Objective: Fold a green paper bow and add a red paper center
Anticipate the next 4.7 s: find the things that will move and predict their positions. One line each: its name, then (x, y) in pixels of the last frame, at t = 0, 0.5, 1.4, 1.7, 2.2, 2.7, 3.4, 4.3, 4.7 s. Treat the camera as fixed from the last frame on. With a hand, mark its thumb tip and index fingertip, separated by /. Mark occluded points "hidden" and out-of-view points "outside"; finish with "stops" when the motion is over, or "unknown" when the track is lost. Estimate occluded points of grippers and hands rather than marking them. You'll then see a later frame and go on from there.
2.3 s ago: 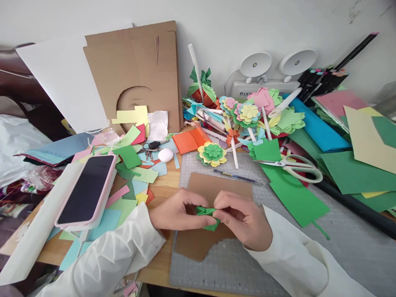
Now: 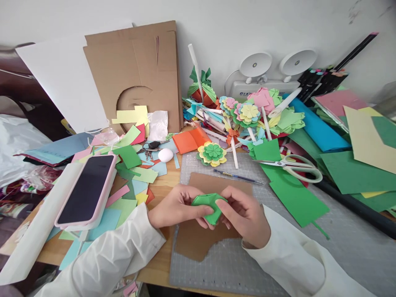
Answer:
folded green paper bow: (209, 208) (210, 203) (207, 203) (204, 206) (208, 211) (207, 217) (206, 219) (207, 208) (207, 208)
left hand: (216, 213)/(217, 216) (215, 211)/(216, 216) (218, 216)/(213, 226) (214, 218)/(206, 228) (210, 213)/(212, 232) (207, 211)/(211, 235) (207, 208)/(209, 236) (209, 204)/(214, 226) (211, 203)/(212, 224)
right hand: (217, 200)/(221, 209) (217, 200)/(224, 217) (214, 209)/(229, 228) (232, 202)/(227, 213) (216, 209)/(211, 203) (215, 214)/(208, 217) (219, 215)/(210, 225) (217, 208)/(206, 209) (211, 207)/(208, 209)

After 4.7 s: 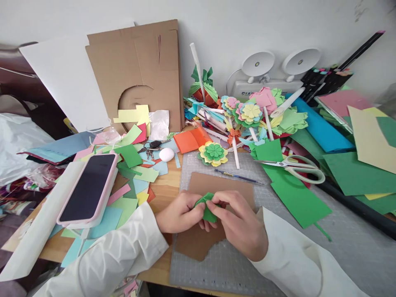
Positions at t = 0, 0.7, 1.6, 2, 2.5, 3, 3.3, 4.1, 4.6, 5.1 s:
folded green paper bow: (208, 208) (204, 210) (210, 229) (208, 232) (210, 230) (215, 225) (216, 232) (217, 232) (214, 236) (213, 233)
left hand: (212, 203)/(213, 224) (208, 196)/(210, 221) (215, 213)/(212, 240) (215, 218)/(206, 243) (214, 215)/(206, 242) (213, 219)/(206, 240) (211, 218)/(201, 242) (213, 233)/(216, 250) (216, 237)/(211, 254) (209, 213)/(203, 238)
right hand: (212, 206)/(209, 209) (221, 218)/(201, 207) (214, 223)/(222, 240) (211, 227)/(217, 241) (212, 223)/(218, 242) (215, 216)/(224, 237) (215, 216)/(231, 238) (211, 224)/(228, 246) (212, 224)/(224, 250) (219, 220)/(227, 245)

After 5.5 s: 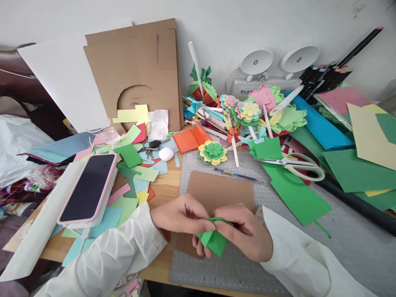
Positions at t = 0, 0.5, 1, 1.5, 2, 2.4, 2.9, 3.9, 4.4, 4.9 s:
folded green paper bow: (213, 237) (213, 229) (211, 227) (213, 214) (212, 228) (210, 214) (209, 213) (209, 202) (208, 200) (208, 203)
left hand: (214, 229)/(216, 251) (216, 224)/(215, 242) (215, 222)/(206, 234) (214, 214)/(209, 227) (212, 233)/(199, 233) (217, 215)/(212, 228) (217, 214)/(209, 228) (210, 200)/(204, 194) (208, 202)/(217, 196) (210, 206)/(213, 207)
right hand: (213, 223)/(222, 250) (214, 214)/(225, 240) (214, 212)/(229, 232) (216, 205)/(228, 223) (211, 217)/(234, 230) (213, 207)/(224, 228) (214, 203)/(217, 212) (223, 209)/(218, 193) (225, 199)/(217, 202) (220, 203)/(216, 202)

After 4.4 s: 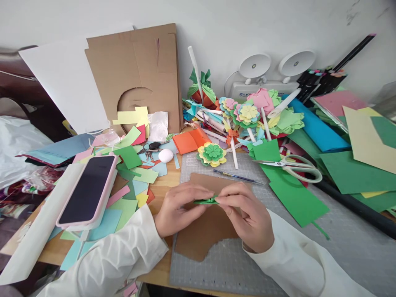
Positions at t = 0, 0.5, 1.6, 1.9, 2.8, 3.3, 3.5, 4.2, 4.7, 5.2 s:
folded green paper bow: (207, 201) (207, 205) (210, 204) (210, 205) (212, 204) (209, 216) (210, 219) (207, 214) (210, 227) (211, 229)
left hand: (207, 204)/(216, 198) (210, 208)/(213, 209) (212, 203)/(215, 200) (213, 204)/(215, 202) (212, 203)/(213, 205) (210, 212)/(205, 223) (210, 216)/(202, 225) (213, 217)/(209, 225) (208, 213)/(203, 230) (213, 234)/(208, 234)
right hand: (224, 201)/(216, 203) (220, 204)/(216, 204) (216, 201)/(219, 204) (214, 203)/(220, 206) (221, 199)/(223, 200) (213, 206)/(217, 211) (213, 210)/(222, 214) (215, 212)/(223, 220) (215, 221)/(226, 226) (214, 223)/(226, 230)

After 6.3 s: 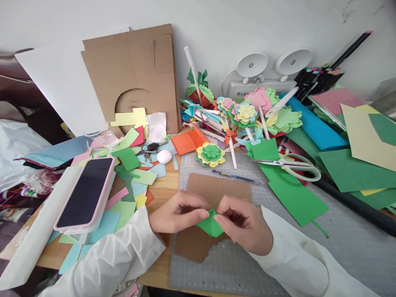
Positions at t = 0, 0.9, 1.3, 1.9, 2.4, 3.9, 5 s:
folded green paper bow: (211, 224) (211, 217) (211, 234) (210, 228) (209, 233) (203, 234) (211, 216)
left hand: (209, 213)/(210, 225) (216, 218)/(213, 231) (216, 234)/(210, 249) (215, 220)/(212, 243) (213, 224)/(210, 249) (211, 226)/(199, 236) (200, 228)/(208, 221)
right hand: (214, 216)/(226, 225) (215, 209)/(221, 221) (212, 216)/(219, 230) (214, 211)/(217, 226) (212, 217)/(219, 227) (208, 228)/(229, 237) (218, 204)/(222, 223)

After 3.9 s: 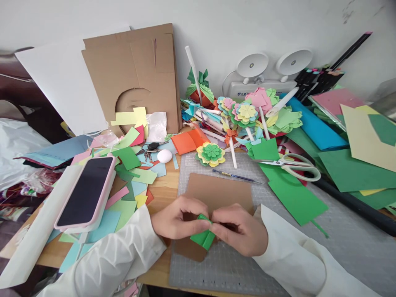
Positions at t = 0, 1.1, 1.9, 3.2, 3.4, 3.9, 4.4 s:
folded green paper bow: (204, 233) (212, 215) (208, 202) (204, 206) (205, 207) (206, 196) (206, 199)
left hand: (212, 225)/(200, 235) (201, 227)/(209, 220) (200, 207)/(203, 207) (202, 211)/(210, 203) (202, 211)/(212, 203) (201, 193)/(206, 184) (193, 209)/(207, 202)
right hand: (209, 227)/(229, 236) (219, 203)/(222, 222) (214, 192)/(217, 212) (206, 204)/(219, 212) (212, 210)/(221, 210) (218, 196)/(211, 198) (224, 209)/(209, 203)

